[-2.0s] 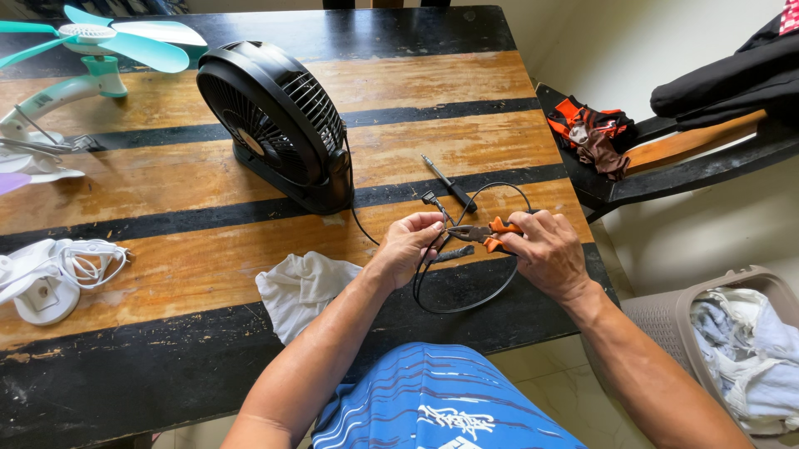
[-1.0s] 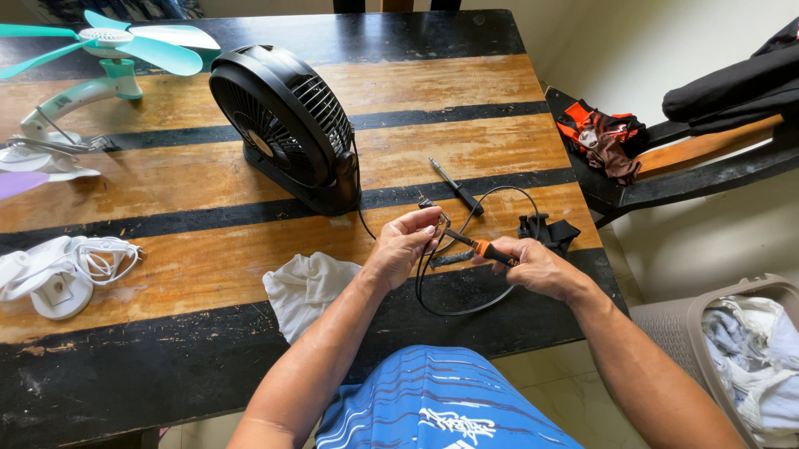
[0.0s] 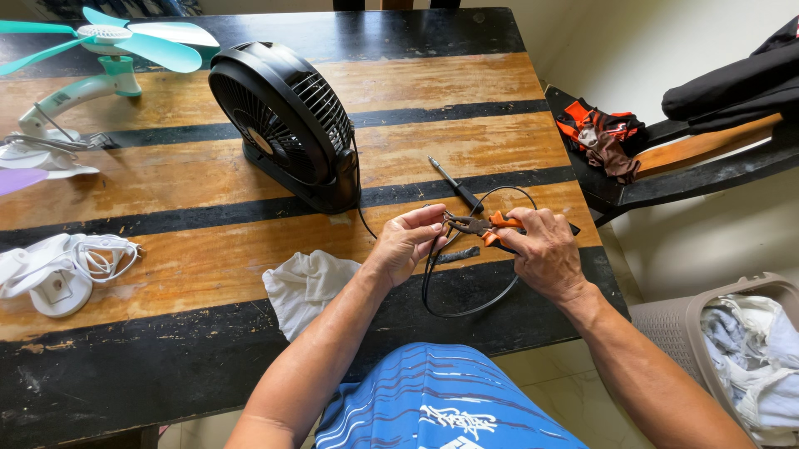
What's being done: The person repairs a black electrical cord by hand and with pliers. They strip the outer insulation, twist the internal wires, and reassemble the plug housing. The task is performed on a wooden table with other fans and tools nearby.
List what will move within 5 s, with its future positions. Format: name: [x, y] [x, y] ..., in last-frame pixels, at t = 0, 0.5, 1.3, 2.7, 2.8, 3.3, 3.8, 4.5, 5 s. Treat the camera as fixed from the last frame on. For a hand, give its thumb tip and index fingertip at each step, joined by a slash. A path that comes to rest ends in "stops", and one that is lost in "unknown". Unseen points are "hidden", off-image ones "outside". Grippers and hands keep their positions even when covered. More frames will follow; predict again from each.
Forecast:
orange-handled pliers: [489, 228] [488, 236] [489, 234] [467, 261] [467, 261] [462, 261] [461, 260] [456, 262] [453, 262]
right hand: [520, 237]/[496, 232] [518, 243]/[500, 241] [520, 264]/[494, 238] [483, 303]/[456, 278] [482, 303]/[454, 278] [479, 303]/[451, 275] [470, 303]/[446, 274] stops

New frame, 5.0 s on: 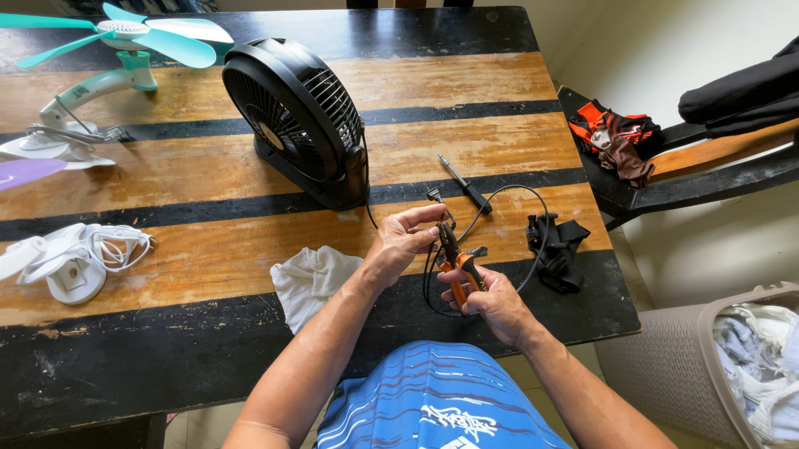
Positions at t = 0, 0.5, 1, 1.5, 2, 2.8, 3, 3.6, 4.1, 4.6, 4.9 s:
orange-handled pliers: [457, 263] [459, 263] [461, 260] [458, 260] [457, 262] [477, 262] [481, 264] [483, 264] [475, 263] stops
left hand: [436, 230]/[443, 207] [438, 232]/[445, 209] [438, 234]/[447, 208] [436, 232]/[443, 208] [435, 230]/[444, 207] [446, 236]/[448, 203] [448, 239]/[452, 207] [442, 247]/[457, 218] [444, 239]/[451, 211] stops
right hand: [469, 308]/[444, 279] [466, 307]/[446, 280] [469, 305]/[459, 290] [472, 305]/[446, 274] [462, 304]/[452, 288] [490, 303]/[467, 276] [495, 305]/[474, 275] [504, 310]/[482, 292] [492, 308]/[465, 280] [486, 308]/[466, 283] [483, 306]/[465, 276]

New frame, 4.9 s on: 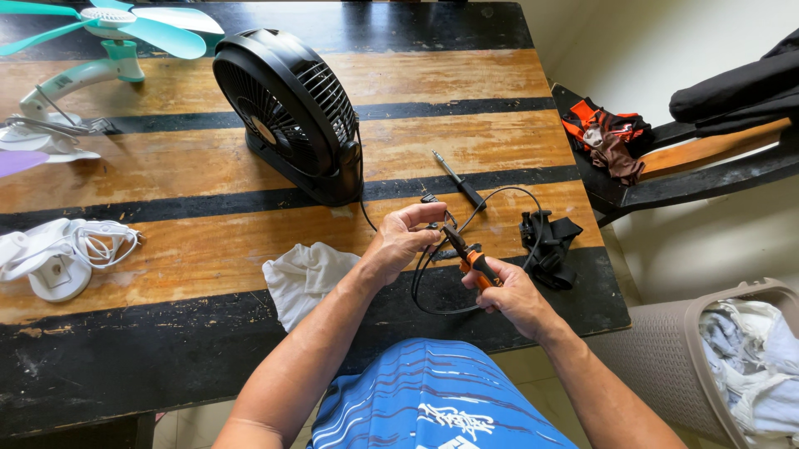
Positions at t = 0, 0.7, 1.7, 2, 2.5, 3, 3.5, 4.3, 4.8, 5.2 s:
orange-handled pliers: [471, 259] [459, 258] [446, 258] [446, 259] [447, 261] [439, 261] [433, 261] [427, 265] [412, 211] [395, 204]
black power cord with plug: [429, 254] [423, 255] [416, 257] [416, 258] [417, 262] [406, 268] [402, 270] [393, 272] [369, 274] [354, 275]
left hand: [438, 235]/[444, 208] [427, 232]/[421, 231] [417, 236]/[413, 241] [418, 237]/[415, 242] [421, 241]/[413, 243] [410, 248]/[401, 249] [404, 250]/[395, 252] [388, 254]/[378, 258] [351, 252]/[360, 253] [345, 264]/[350, 267]
right hand: [482, 301]/[464, 271] [470, 299]/[449, 272] [458, 294]/[438, 270] [456, 294]/[437, 270] [461, 296]/[438, 272] [455, 296]/[433, 273] [454, 295]/[430, 278] [453, 295]/[423, 267] [418, 228]/[419, 227] [402, 223]/[403, 203]

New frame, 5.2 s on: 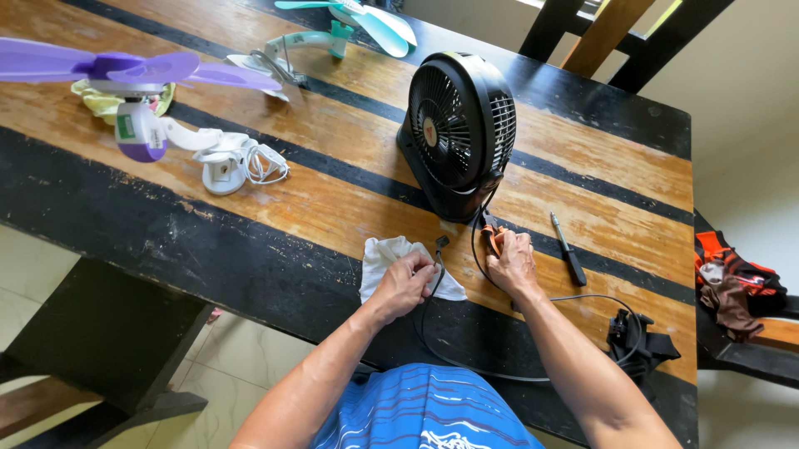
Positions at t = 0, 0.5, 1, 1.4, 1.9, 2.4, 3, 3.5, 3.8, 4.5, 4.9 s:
black power cord with plug: [437, 281] [464, 282] [501, 286] [509, 282] [522, 282] [527, 289] [531, 286] [530, 289] [519, 286] [514, 298] [515, 299]
strip of black electrical tape: [551, 312] [551, 312] [551, 312] [534, 304] [547, 300] [551, 292] [551, 287] [552, 294] [560, 278] [553, 311] [528, 291]
left hand: [434, 267]/[436, 272] [467, 266]/[464, 268] [493, 278]/[492, 277] [499, 274]/[499, 272] [513, 276]/[513, 264] [534, 299]/[537, 294] [539, 295]/[544, 300] [547, 308]/[548, 307] [525, 285]/[517, 269] [508, 281]/[513, 278] [517, 287]/[518, 281]
right hand: [491, 256]/[499, 238] [477, 256]/[475, 264] [566, 313]/[570, 310] [555, 318]/[560, 308] [563, 307]/[564, 299] [565, 302]/[551, 283] [551, 302]/[556, 276] [558, 292]/[552, 286] [586, 279]/[582, 268] [560, 303]/[546, 287] [526, 293]/[520, 299]

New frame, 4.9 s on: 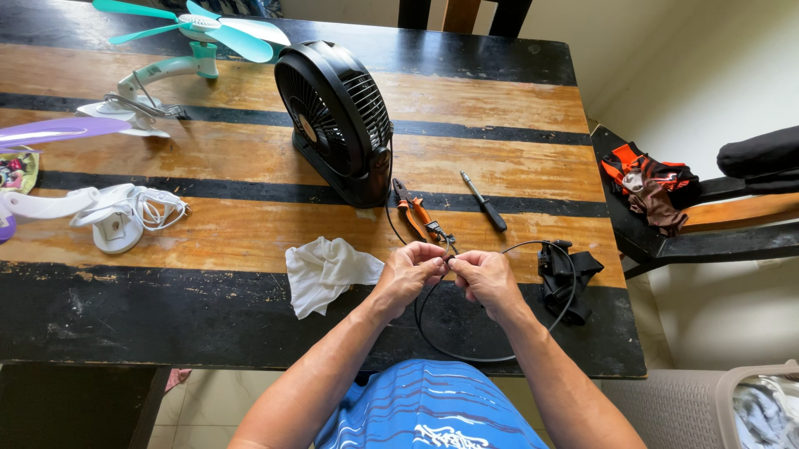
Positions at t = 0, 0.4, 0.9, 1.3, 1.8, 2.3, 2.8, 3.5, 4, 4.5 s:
black power cord with plug: [443, 269] [443, 268] [443, 272] [442, 273] [443, 273] [441, 274] [443, 273] [438, 274] [429, 275] [423, 275]
strip of black electrical tape: [451, 258] [451, 259] [451, 264] [452, 267] [450, 266] [446, 267] [444, 261] [443, 265] [434, 269] [427, 265]
left hand: [441, 257]/[442, 252] [448, 264]/[448, 257] [442, 265]/[444, 255] [442, 262]/[444, 251] [437, 259]/[438, 252] [441, 262]/[435, 270] [432, 252]/[438, 265] [433, 261]/[437, 256] [426, 261]/[426, 263] [417, 263]/[424, 259]
right hand: [451, 261]/[449, 267] [450, 261]/[447, 268] [455, 262]/[447, 262] [461, 266]/[447, 259] [457, 268]/[443, 258] [452, 270]/[441, 259] [450, 264]/[448, 263] [451, 264]/[447, 268] [437, 274]/[437, 277] [435, 271]/[443, 275]

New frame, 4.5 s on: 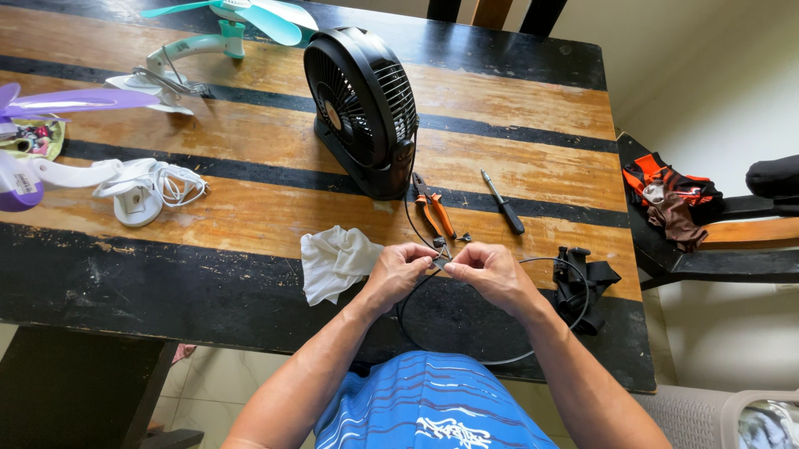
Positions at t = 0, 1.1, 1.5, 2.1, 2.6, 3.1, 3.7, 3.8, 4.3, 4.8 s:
black power cord with plug: [436, 272] [444, 273] [445, 278] [443, 277] [442, 272] [450, 280] stops
left hand: [430, 259]/[437, 256] [441, 271]/[436, 278] [441, 276]/[433, 287] [437, 273]/[435, 282] [434, 266]/[436, 277] [442, 271]/[423, 266] [441, 266]/[432, 260] [437, 266]/[432, 264] [437, 267]/[428, 264] [447, 275]/[438, 269]
right hand: [449, 268]/[456, 273] [434, 235]/[436, 244] [431, 236]/[434, 245] [444, 229]/[445, 257] [443, 253]/[451, 256] [454, 279]/[454, 278] [451, 273]/[451, 274] [450, 273]/[452, 273] [451, 272]/[447, 264] [453, 269]/[449, 266]

